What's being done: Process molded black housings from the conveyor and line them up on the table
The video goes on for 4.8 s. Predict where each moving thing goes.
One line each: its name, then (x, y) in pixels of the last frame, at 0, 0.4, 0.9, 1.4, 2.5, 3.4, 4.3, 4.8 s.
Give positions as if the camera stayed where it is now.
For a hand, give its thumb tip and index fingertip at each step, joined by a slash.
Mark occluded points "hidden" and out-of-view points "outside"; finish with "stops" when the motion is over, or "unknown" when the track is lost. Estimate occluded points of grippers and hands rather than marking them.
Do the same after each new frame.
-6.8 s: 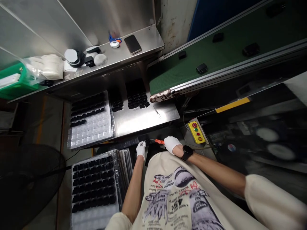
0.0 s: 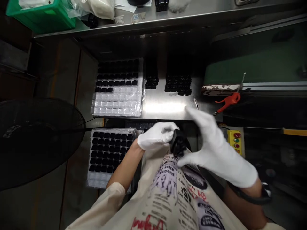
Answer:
black molded housing: (178, 143) (185, 126) (184, 130) (181, 135) (157, 132) (171, 121) (122, 184) hidden
left hand: (177, 137)/(176, 138) (185, 121)/(181, 127) (185, 126)/(183, 130) (163, 111)/(172, 126) (137, 111)/(150, 123) (174, 120)/(170, 126) (122, 181)/(122, 184) unknown
right hand: (174, 163)/(186, 109) (184, 143)/(204, 102) (181, 135)/(175, 122) (172, 151)/(170, 124) (151, 153)/(148, 123) (167, 124)/(162, 114) (147, 129)/(149, 127) (156, 121)/(154, 122)

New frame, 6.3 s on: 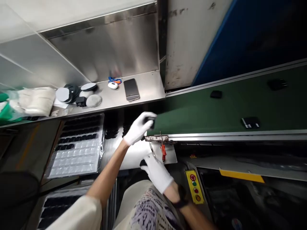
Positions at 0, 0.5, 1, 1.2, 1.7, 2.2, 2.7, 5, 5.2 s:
black molded housing: (151, 121) (96, 186) (74, 207) (67, 214) (77, 219) (84, 216) (97, 207) hidden hidden
black molded housing: (143, 164) (140, 156) stops
slim metal trimming knife: (152, 148) (146, 152) (140, 156) (138, 157) (108, 200) (107, 202) (117, 196) (159, 153) (159, 153)
left hand: (154, 120)/(157, 116) (95, 189)/(102, 180) (61, 225)/(73, 207) outside/(62, 214) outside/(72, 224) outside/(78, 224) (85, 227)/(89, 213) outside outside

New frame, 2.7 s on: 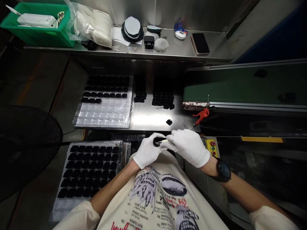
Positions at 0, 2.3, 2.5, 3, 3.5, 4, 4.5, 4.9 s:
black molded housing: (158, 141) hidden hidden (152, 117) stops
black molded housing: hidden (281, 194) (282, 194) (290, 198) (247, 186) (248, 205) (238, 196) (234, 188)
black molded housing: hidden (280, 177) (280, 177) (280, 177) (272, 176) (276, 176) stops
slim metal trimming knife: (162, 142) (183, 118) stops
left hand: (165, 146)/(165, 138) (213, 179)/(204, 178) (218, 186)/(212, 186) (269, 191)/(251, 181) (260, 195)/(249, 191) (260, 216)/(253, 211) (248, 204)/(243, 200) (244, 194)/(237, 191)
right hand: (160, 144)/(174, 142) (277, 185)/(275, 188) (276, 185)/(275, 187) (289, 194)/(277, 189) (268, 170)/(269, 171) (274, 168)/(271, 171) stops

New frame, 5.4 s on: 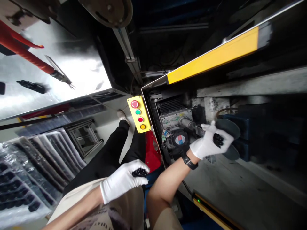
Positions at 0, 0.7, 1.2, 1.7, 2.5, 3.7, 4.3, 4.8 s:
black molded housing: (2, 88) (2, 88) hidden hidden outside hidden hidden hidden
black molded housing: (34, 86) (34, 86) (34, 86) (34, 86) (48, 96) hidden hidden hidden
black molded housing: (140, 172) (47, 137) outside outside hidden hidden hidden hidden
black molded housing: (218, 140) (44, 139) outside outside hidden hidden hidden hidden
left hand: (148, 181)/(148, 175) (55, 139)/(54, 133) outside outside outside (207, 137)/(213, 136) (214, 137)/(215, 136) (215, 140)/(216, 136)
right hand: (215, 125)/(212, 133) (20, 142)/(1, 129) outside unknown

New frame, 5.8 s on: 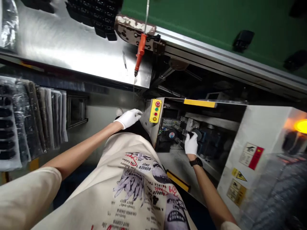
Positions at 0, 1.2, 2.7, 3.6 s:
left hand: (140, 116)/(142, 115) (105, 119)/(109, 116) (122, 107)/(123, 102) (113, 98)/(114, 92)
right hand: (188, 135)/(192, 133) (192, 128)/(188, 134) (189, 127)/(189, 126) (192, 127)/(187, 128)

